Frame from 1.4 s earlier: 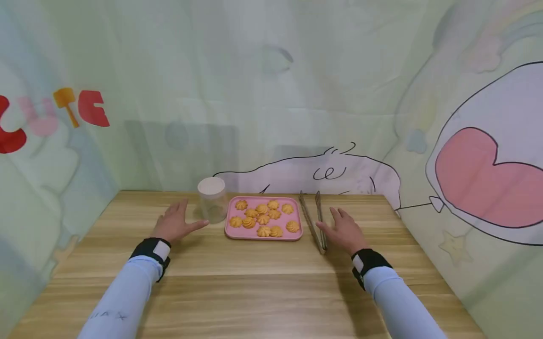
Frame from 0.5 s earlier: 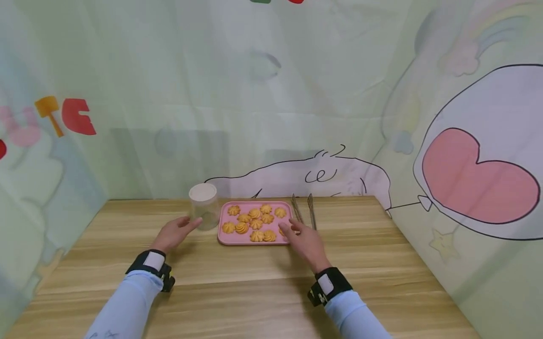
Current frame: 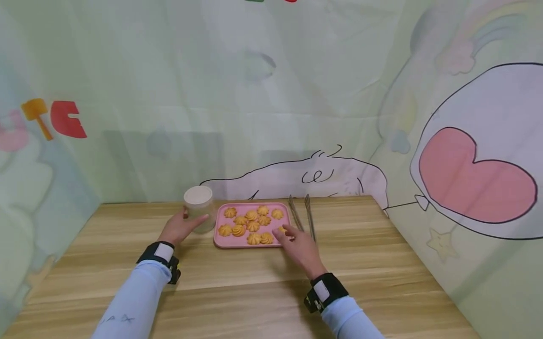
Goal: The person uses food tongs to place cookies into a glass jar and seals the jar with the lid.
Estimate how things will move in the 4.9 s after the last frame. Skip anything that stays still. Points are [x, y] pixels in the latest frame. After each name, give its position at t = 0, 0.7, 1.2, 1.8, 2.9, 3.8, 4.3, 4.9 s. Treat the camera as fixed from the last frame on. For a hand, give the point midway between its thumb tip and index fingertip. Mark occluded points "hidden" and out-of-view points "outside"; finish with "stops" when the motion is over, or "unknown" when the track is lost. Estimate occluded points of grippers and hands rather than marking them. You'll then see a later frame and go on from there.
clear glass jar: [201, 214] [200, 215] [195, 225] [197, 244] [242, 260] [250, 272] stops
round white jar lid: [199, 196] [197, 197] [191, 207] [200, 221] [253, 253] [262, 266] stops
left hand: [204, 210] [205, 206] [200, 214] [207, 228] [252, 256] [264, 268] [264, 271] [261, 268]
right hand: [285, 227] [286, 230] [284, 234] [281, 254] [273, 244] [266, 249] [260, 254] [265, 249]

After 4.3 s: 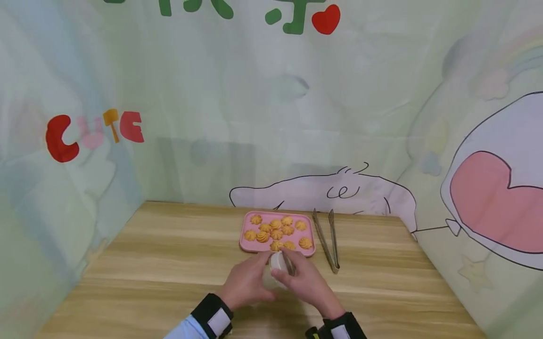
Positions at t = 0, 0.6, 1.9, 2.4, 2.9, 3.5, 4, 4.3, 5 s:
right hand: [282, 257] [287, 253] [288, 254] [285, 259] [284, 254] [284, 256] [283, 254] [288, 247] [283, 258]

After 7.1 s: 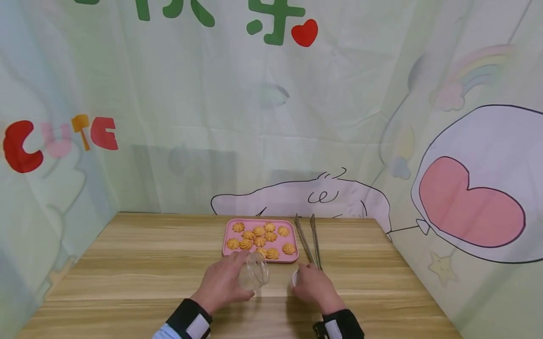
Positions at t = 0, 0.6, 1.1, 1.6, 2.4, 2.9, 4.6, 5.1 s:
clear glass jar: [251, 273] [249, 271] [246, 268] [224, 258] [206, 248] stops
round white jar lid: [300, 280] [301, 292] [305, 296] [307, 292] stops
metal food tongs: [311, 244] [311, 244] [311, 244] [311, 244] [311, 244] [311, 244] [314, 241] [319, 234]
left hand: [259, 273] [258, 272] [255, 268] [234, 247] [212, 239] stops
right hand: [301, 276] [302, 291] [304, 276] [310, 271] [319, 259] [319, 256] [327, 259] [333, 249]

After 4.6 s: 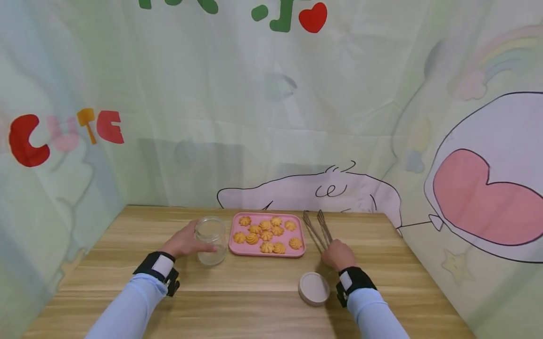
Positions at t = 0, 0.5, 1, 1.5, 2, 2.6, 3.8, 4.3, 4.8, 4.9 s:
metal food tongs: [322, 236] [326, 230] [310, 226] [305, 237] [311, 244] [311, 246] [308, 248] [296, 238] [275, 224] [268, 222]
golden swirl cookie: [295, 243] [295, 243] [295, 243] [295, 243] [295, 243] [295, 243] [295, 240] [282, 226] [259, 215] [251, 213]
right hand: [334, 255] [341, 245] [328, 238] [324, 253] [330, 259] [328, 259] [325, 263] [313, 253] [293, 240] [287, 239]

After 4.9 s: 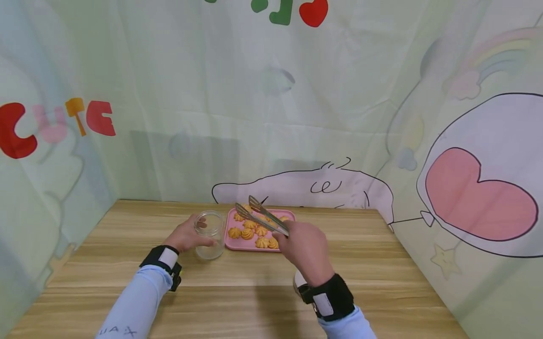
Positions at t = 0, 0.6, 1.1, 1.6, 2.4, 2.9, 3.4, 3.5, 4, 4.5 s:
metal food tongs: [266, 218] [233, 222] [238, 220] [265, 217] [284, 237] [278, 245] stops
golden swirl cookie: [248, 209] [214, 214] [213, 250] stops
right hand: [284, 235] [255, 237] [259, 235] [283, 235] [302, 254] [298, 260] [292, 261] stops

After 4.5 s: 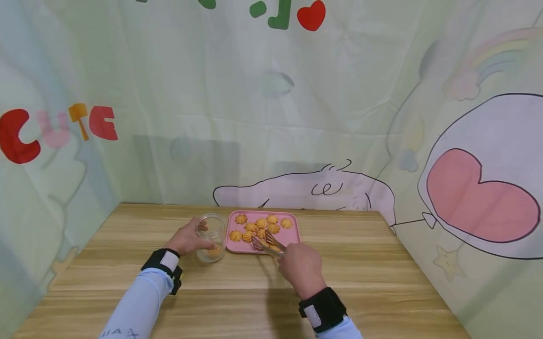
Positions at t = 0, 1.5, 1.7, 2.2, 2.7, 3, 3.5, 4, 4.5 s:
metal food tongs: [274, 248] [268, 226] [257, 222] [235, 232] [283, 234] [302, 244] [297, 252] [293, 254] [292, 251]
golden swirl cookie: [264, 242] [251, 214] [238, 210] [217, 250] stops
right hand: [290, 264] [284, 242] [275, 238] [256, 245] [299, 252] [318, 260] [313, 264] stops

